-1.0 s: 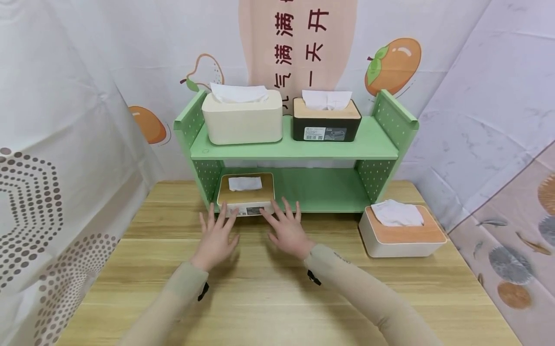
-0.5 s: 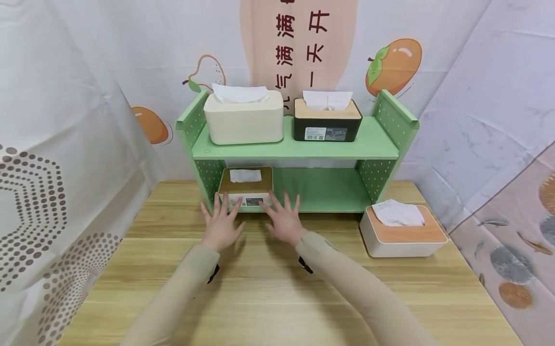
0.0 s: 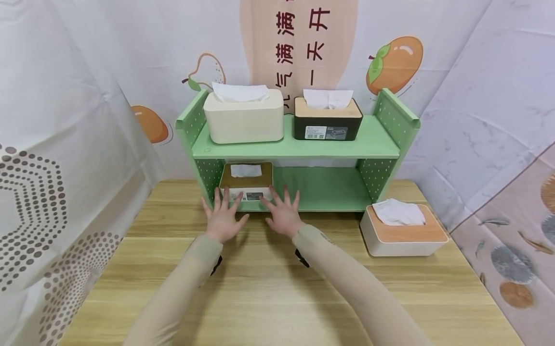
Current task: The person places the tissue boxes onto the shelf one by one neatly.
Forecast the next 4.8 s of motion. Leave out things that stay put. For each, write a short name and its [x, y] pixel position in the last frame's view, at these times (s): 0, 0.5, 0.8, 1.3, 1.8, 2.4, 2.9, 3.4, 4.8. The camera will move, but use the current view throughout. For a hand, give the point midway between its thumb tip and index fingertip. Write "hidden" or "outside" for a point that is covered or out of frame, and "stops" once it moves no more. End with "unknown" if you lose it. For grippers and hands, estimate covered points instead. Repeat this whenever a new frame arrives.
large white tissue box with orange wooden lid: [403, 229] [403, 229] [403, 229] [403, 229] [403, 229] [403, 229] [403, 229] [400, 230] [374, 236]

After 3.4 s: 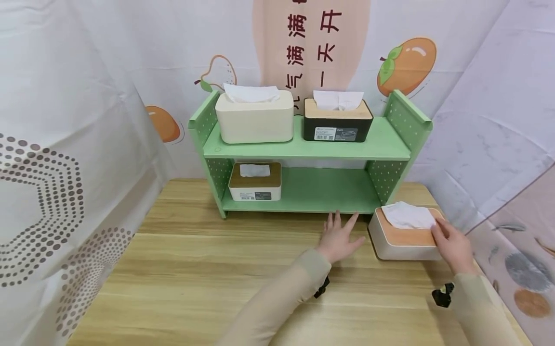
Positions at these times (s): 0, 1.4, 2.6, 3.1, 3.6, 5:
large white tissue box with orange wooden lid: [410, 233] [383, 238] [370, 240] [358, 238] [352, 234] [334, 199]
left hand: [362, 226] [366, 241] [349, 244] [338, 243] [330, 239] [310, 202]
right hand: [439, 222] [409, 230] [390, 246] [379, 246] [372, 241] [351, 203]

